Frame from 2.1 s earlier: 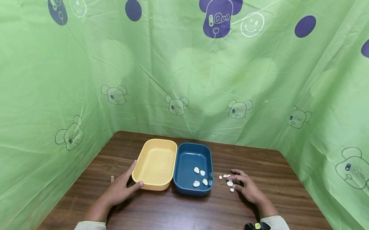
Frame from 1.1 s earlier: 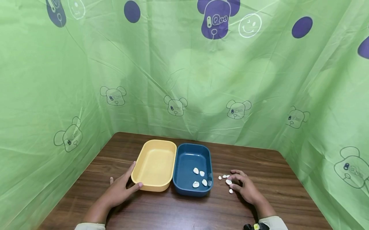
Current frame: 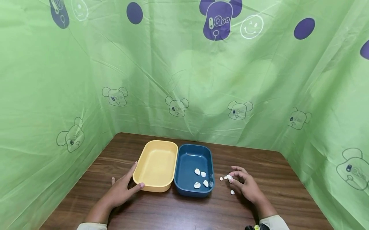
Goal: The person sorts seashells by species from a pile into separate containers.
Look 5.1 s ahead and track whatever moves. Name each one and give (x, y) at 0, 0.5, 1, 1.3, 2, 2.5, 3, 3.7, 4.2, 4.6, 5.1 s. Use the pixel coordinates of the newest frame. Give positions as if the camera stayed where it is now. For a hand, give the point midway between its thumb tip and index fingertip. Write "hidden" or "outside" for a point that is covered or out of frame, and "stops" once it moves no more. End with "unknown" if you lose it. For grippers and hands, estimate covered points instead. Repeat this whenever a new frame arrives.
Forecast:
white oval seashell: (229, 177) (227, 173) (223, 168) (217, 167) (207, 168) (199, 178) stops
right hand: (229, 180) (226, 175) (222, 170) (216, 170) (205, 171) (202, 170) (207, 168) (218, 167) (224, 170) (225, 173) (222, 178)

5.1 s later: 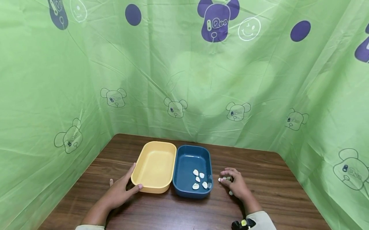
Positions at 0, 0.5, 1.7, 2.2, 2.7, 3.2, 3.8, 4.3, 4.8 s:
small round seashell: (220, 180) (219, 179) (220, 179) (220, 178) (220, 177) (221, 174) (221, 169) (220, 163) (212, 158)
right hand: (220, 179) (219, 181) (219, 182) (220, 181) (220, 179) (220, 176) (221, 171) (220, 164) (211, 159)

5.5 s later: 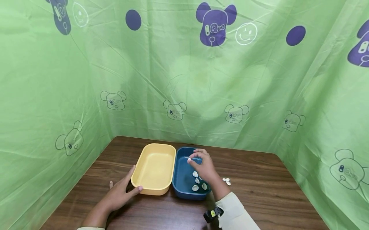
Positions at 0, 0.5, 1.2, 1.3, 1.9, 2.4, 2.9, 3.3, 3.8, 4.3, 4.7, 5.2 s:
small round seashell: (189, 159) (177, 162) (166, 163) (165, 163) (162, 182) stops
right hand: (188, 161) (175, 163) (164, 166) (164, 165) (167, 163) (174, 162) (183, 161) (194, 161) (208, 166) (218, 169) (227, 171) (230, 176)

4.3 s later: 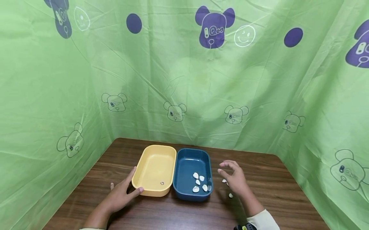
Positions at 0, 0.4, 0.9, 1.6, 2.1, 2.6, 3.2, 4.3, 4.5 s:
right hand: (219, 170) (227, 172) (231, 177) (232, 183) (230, 185) (229, 187) (229, 187) (230, 186) (230, 184)

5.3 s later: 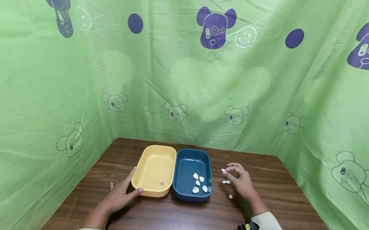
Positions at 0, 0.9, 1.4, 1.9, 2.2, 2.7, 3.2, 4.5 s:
small pointed white seashell: (224, 171) (204, 163) (190, 162) (178, 162) (173, 162) (163, 188) stops
right hand: (224, 174) (203, 166) (190, 165) (178, 165) (172, 164) (167, 164) (172, 163) (200, 162)

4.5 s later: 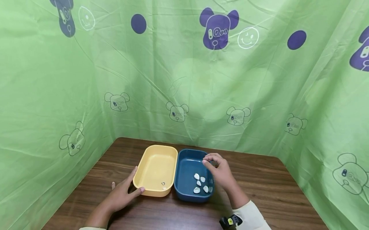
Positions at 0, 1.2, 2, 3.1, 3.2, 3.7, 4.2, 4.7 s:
right hand: (202, 162) (225, 170) (230, 176) (229, 184) (229, 184) (230, 183) (231, 182) (232, 178)

